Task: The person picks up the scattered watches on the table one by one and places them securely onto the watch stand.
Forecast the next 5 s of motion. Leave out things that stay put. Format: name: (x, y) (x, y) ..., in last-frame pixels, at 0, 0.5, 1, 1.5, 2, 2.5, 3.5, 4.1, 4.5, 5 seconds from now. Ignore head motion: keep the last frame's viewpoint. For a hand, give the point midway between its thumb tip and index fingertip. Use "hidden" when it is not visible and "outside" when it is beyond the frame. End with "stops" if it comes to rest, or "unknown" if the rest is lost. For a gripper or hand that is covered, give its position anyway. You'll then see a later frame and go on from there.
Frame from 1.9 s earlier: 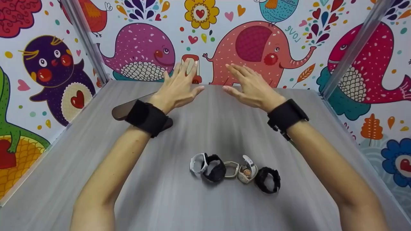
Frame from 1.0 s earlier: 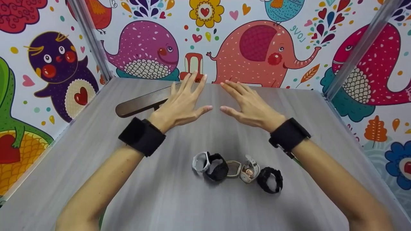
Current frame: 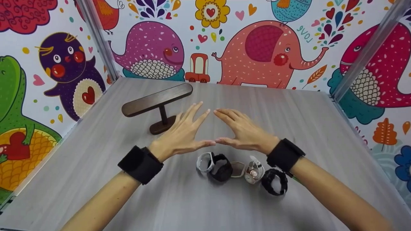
white fitness band: (205, 162) (205, 162) (205, 162) (205, 162) (207, 161) (205, 149) (201, 143) (174, 133) (144, 120) (126, 115)
left hand: (211, 129) (209, 145) (210, 156) (211, 161) (210, 163) (208, 153) (203, 146) (177, 137) (148, 125) (128, 119)
right hand: (215, 129) (215, 142) (212, 151) (212, 156) (212, 157) (209, 153) (204, 146) (200, 130) (197, 118) (195, 105)

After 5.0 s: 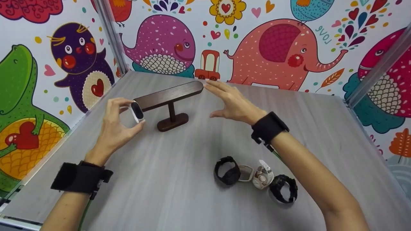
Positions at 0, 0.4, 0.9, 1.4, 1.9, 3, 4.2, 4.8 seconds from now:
white fitness band: (136, 112) (130, 109) (130, 104) (131, 104) (134, 105) (139, 104) (155, 99) (162, 97)
left hand: (137, 116) (131, 112) (131, 108) (133, 109) (136, 110) (142, 109) (155, 105) (163, 103)
right hand: (206, 105) (200, 96) (195, 90) stops

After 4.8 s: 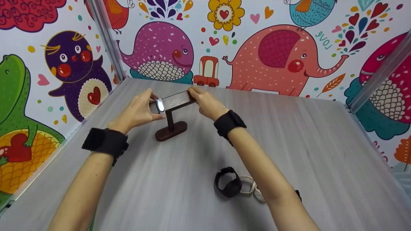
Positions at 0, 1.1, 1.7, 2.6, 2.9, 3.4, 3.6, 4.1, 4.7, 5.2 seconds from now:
black round-faced sports watch: (228, 182) (228, 182) (228, 182) (228, 182) (228, 182) (228, 182) (228, 182) (228, 182) (227, 176) (233, 155)
left hand: (160, 112) (178, 104) (221, 133) (221, 160) (226, 169) (229, 183) (229, 185) (227, 186) (224, 177) (227, 161)
right hand: (192, 99) (204, 92) (229, 104) (234, 151) (236, 165) (235, 178) (233, 180) (230, 179) (230, 175) (238, 155)

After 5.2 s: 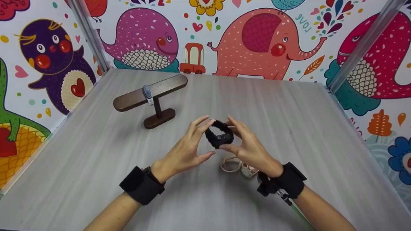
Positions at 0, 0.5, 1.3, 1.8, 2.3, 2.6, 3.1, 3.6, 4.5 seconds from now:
black round-faced sports watch: (220, 135) (220, 126) (219, 132) (215, 129) (211, 128) (208, 125) (209, 127) (208, 127) (216, 130)
left hand: (214, 141) (221, 137) (222, 137) (217, 130) (213, 127) (211, 125) (211, 127) (210, 127) (213, 136)
right hand: (224, 135) (226, 128) (221, 133) (220, 136) (219, 139) (217, 140) (218, 141) (219, 137) (229, 127)

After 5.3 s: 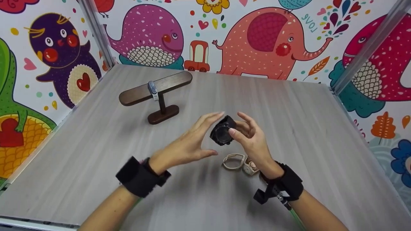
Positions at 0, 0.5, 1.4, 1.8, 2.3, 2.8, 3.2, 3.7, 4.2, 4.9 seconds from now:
black round-faced sports watch: (223, 131) (219, 140) (208, 134) (209, 131) (209, 132) (213, 111) (207, 97) (207, 81) (201, 75) (189, 77)
left hand: (220, 137) (225, 145) (214, 139) (215, 136) (214, 136) (170, 114) (143, 103) (137, 100) stops
right hand: (235, 124) (230, 128) (216, 133) (213, 135) (211, 135) (213, 116) (209, 101) (208, 85) (200, 79) (189, 81)

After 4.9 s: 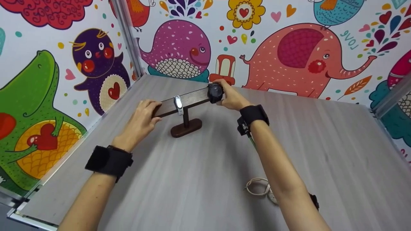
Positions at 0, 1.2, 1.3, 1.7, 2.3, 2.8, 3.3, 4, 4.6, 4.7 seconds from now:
black round-faced sports watch: (215, 92) (211, 94) (211, 93) (204, 96) (191, 99) stops
left hand: (161, 113) (161, 113) (161, 113) (161, 113) (161, 113) (161, 113) (172, 112) (237, 150) (260, 176) (263, 179)
right hand: (215, 97) (212, 96) (212, 96) (203, 98) (192, 102) (191, 102) (201, 98) (250, 125) (272, 153) (276, 161)

